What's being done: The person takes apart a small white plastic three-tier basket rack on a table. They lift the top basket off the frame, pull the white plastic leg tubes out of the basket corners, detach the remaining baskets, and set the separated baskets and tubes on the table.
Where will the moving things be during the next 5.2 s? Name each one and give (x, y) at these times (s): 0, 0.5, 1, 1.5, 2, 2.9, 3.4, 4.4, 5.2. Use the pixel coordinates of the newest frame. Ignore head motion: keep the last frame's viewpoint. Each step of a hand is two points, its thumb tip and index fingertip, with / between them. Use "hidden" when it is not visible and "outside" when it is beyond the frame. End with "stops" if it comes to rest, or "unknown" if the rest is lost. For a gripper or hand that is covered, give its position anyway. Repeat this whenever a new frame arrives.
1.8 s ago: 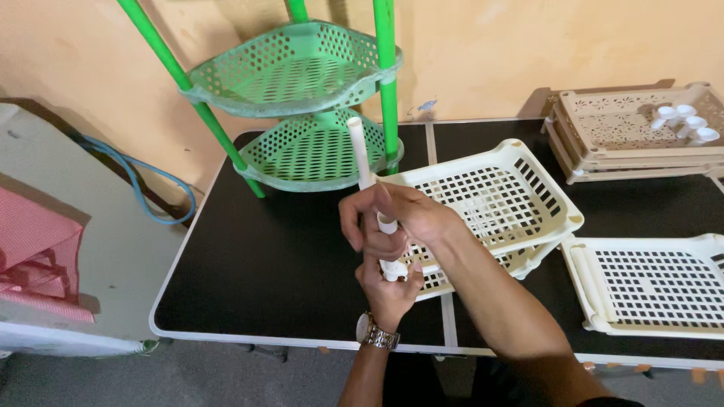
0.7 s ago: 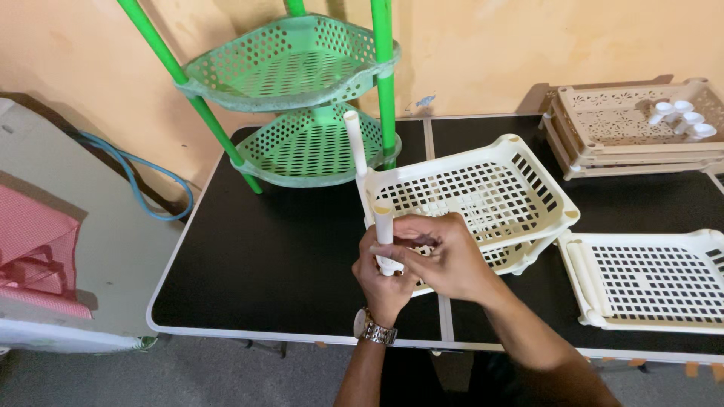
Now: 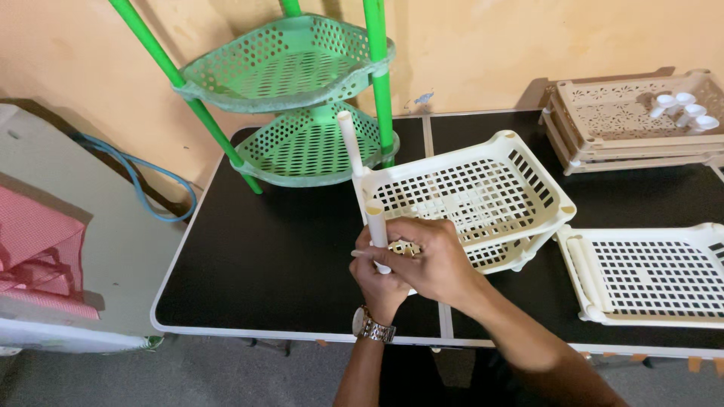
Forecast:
white lattice basket: (465, 201) (464, 201) (465, 201) (445, 207) (454, 214) (469, 211) stops
white lattice basket with feet: (491, 256) (512, 250) (496, 255) (451, 261) (467, 265) (437, 281) stops
white plastic leg tube: (379, 234) (375, 224) (376, 217) (649, 170) (617, 263) (607, 263) stops
left hand: (415, 250)/(383, 223) (421, 255)/(379, 224) (411, 250)/(378, 223) (406, 257)/(369, 224) (405, 261)/(366, 231) (370, 208)/(362, 165) (372, 207)/(375, 177) (371, 209)/(365, 165) (372, 207)/(370, 168)
right hand: (374, 255)/(371, 240) (375, 251)/(352, 214) (384, 242)/(384, 222) (636, 197)/(645, 178) (613, 273)/(625, 271) (325, 106)/(331, 135) (311, 123)/(349, 149) (346, 170)/(351, 168) (308, 143)/(349, 160)

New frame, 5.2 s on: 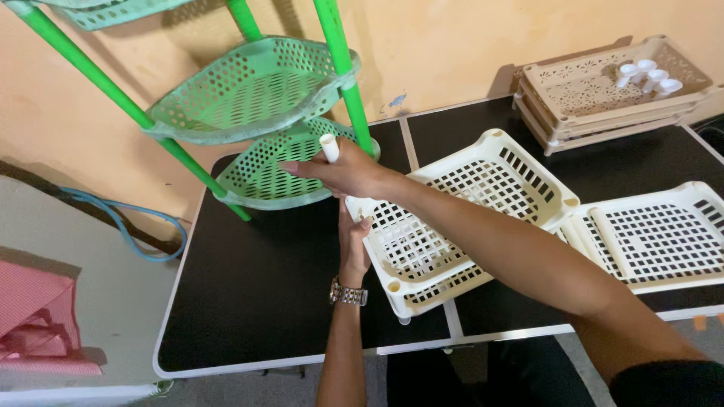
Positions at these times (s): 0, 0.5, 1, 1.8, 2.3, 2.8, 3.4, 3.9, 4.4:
white lattice basket: (464, 210) (464, 210) (464, 211) (465, 212) (462, 213) (437, 222) (428, 222) (435, 217) (437, 216)
white lattice basket with feet: (448, 285) (451, 284) (454, 284) (457, 284) (456, 285) (454, 277) (460, 273) stops
white plastic leg tube: (337, 166) (338, 164) (338, 164) (334, 161) (338, 143) (640, 108) (626, 247) (619, 248) (619, 248)
left hand: (367, 221)/(359, 182) (366, 222)/(359, 180) (367, 223)/(361, 184) (366, 224)/(355, 181) (365, 223)/(364, 191) (355, 227)/(353, 194) (351, 226)/(349, 191) (333, 269)/(333, 221) (381, 305)/(357, 271)
right hand: (292, 169)/(336, 180) (318, 183)/(347, 161) (329, 180)/(310, 156) (329, 182)/(314, 145) (327, 155)/(316, 126) (629, 107)/(638, 82) (625, 240)/(624, 235) (632, 226)/(619, 215) (581, 204)/(552, 198)

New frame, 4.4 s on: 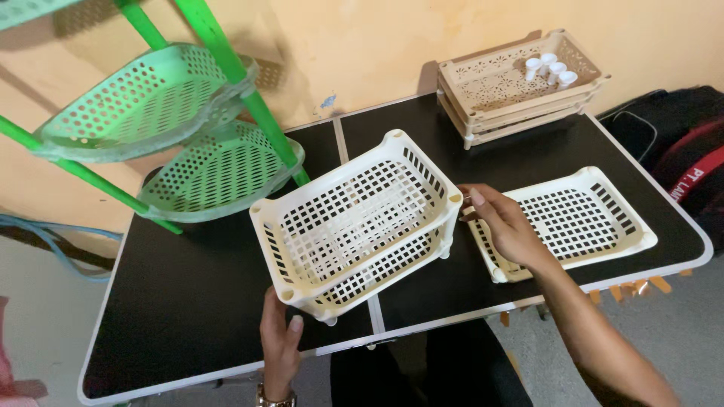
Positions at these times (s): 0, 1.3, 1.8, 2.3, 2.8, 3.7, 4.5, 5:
white lattice basket: (354, 217) (348, 225) (348, 226) (347, 226) (349, 224) (349, 228) stops
white lattice basket with feet: (376, 269) (358, 282) (358, 283) (358, 284) (359, 284) (358, 289) (364, 292) (361, 296)
white plastic leg tube: (450, 224) (450, 224) (450, 224) (450, 224) (450, 224) (450, 224) (445, 260) hidden
left hand: (301, 311)/(281, 278) (279, 302)/(270, 291) (279, 304)/(270, 292) (280, 304)/(271, 292) (279, 301)/(270, 289) (237, 310)/(246, 285) (254, 229)/(261, 214) (252, 228)/(260, 213)
right hand: (474, 197)/(454, 193) (444, 236)/(445, 214) (442, 237)/(442, 216) (442, 235)/(442, 215) (442, 237)/(443, 219) (459, 176)/(450, 158) (404, 175)/(397, 158) (398, 170)/(393, 164)

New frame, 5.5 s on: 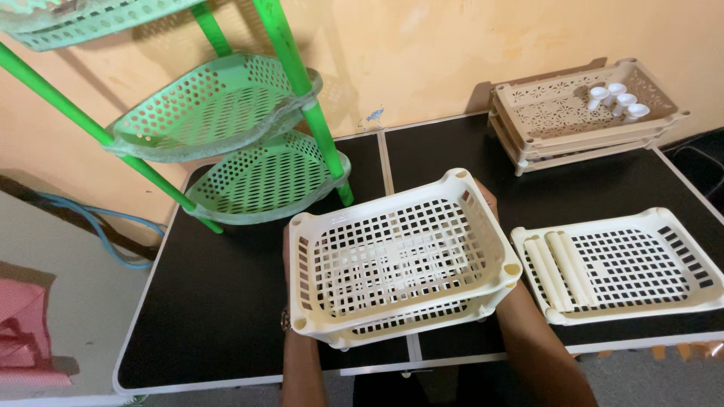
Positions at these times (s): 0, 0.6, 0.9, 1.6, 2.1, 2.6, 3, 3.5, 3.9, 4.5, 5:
white lattice basket: (398, 252) (402, 252) (400, 247) (414, 228) (679, 259) (630, 259) (628, 264) (619, 257) stops
white lattice basket with feet: (402, 317) (405, 316) (397, 294) (397, 294) (397, 294) (397, 294) (397, 294) (397, 294) (397, 294) (351, 287) (352, 287)
white plastic leg tube: hidden hidden (492, 294) (492, 294) (492, 294) (492, 294) (492, 294) (492, 294) (464, 293) (437, 287) (438, 280)
left hand: (298, 234)/(306, 220) (291, 239)/(295, 221) (273, 289)/(292, 263) (299, 274)/(297, 243) (600, 330)/(559, 264) (569, 299)/(545, 253) (566, 297)/(535, 257) (479, 334)/(458, 308) (441, 326)/(435, 320) (432, 320)/(427, 299) (432, 316)/(425, 299)
right hand: (456, 192)/(449, 183) (491, 186)/(466, 177) (539, 229)/(493, 211) (563, 211)/(522, 191) outside outside outside (664, 279)/(657, 258) (458, 303)/(458, 283) (458, 256)/(442, 289) (449, 227)/(443, 283)

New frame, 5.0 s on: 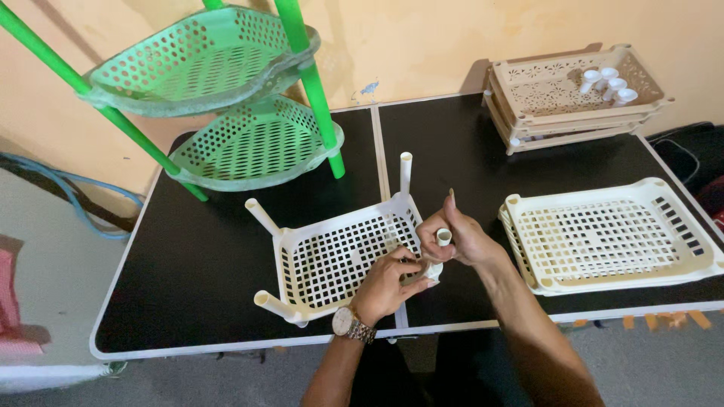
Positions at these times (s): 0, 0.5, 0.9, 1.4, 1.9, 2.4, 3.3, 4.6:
white plastic leg tube: (440, 249) (440, 252) (438, 250) (440, 248) (442, 248) (444, 250) (554, 248) (539, 240)
left hand: (431, 286)/(424, 270) (427, 288)/(419, 279) (430, 288)/(426, 273) (425, 287)/(421, 273) (432, 289)/(425, 273) (430, 288)/(426, 270) (438, 284)/(430, 270) (420, 268)/(405, 227)
right hand: (455, 194)/(446, 251) (411, 255)/(427, 264) (406, 255)/(437, 267) (416, 246)/(429, 247) (414, 246)/(438, 255) (436, 254)/(448, 244) (540, 223)/(559, 224) (423, 158)/(400, 184)

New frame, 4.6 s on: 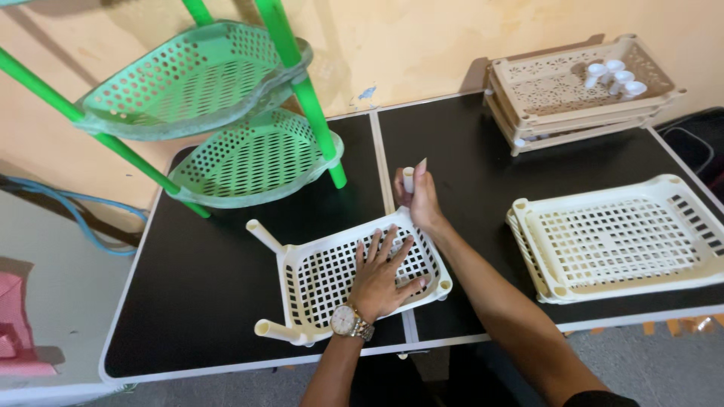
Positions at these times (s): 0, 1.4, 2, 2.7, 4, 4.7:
white plastic leg tube: (408, 185) (407, 186) (407, 182) (410, 179) (562, 239) (525, 259)
left hand: (427, 281)/(410, 239) (429, 281)/(410, 236) (428, 281)/(411, 238) (429, 281)/(411, 237) (396, 322)/(379, 293) (310, 324)/(286, 298)
right hand: (426, 168)/(404, 194) (383, 178)/(395, 172) (386, 175)/(405, 153) (406, 185)/(403, 174) (580, 229)/(571, 216) (233, 346)/(229, 331)

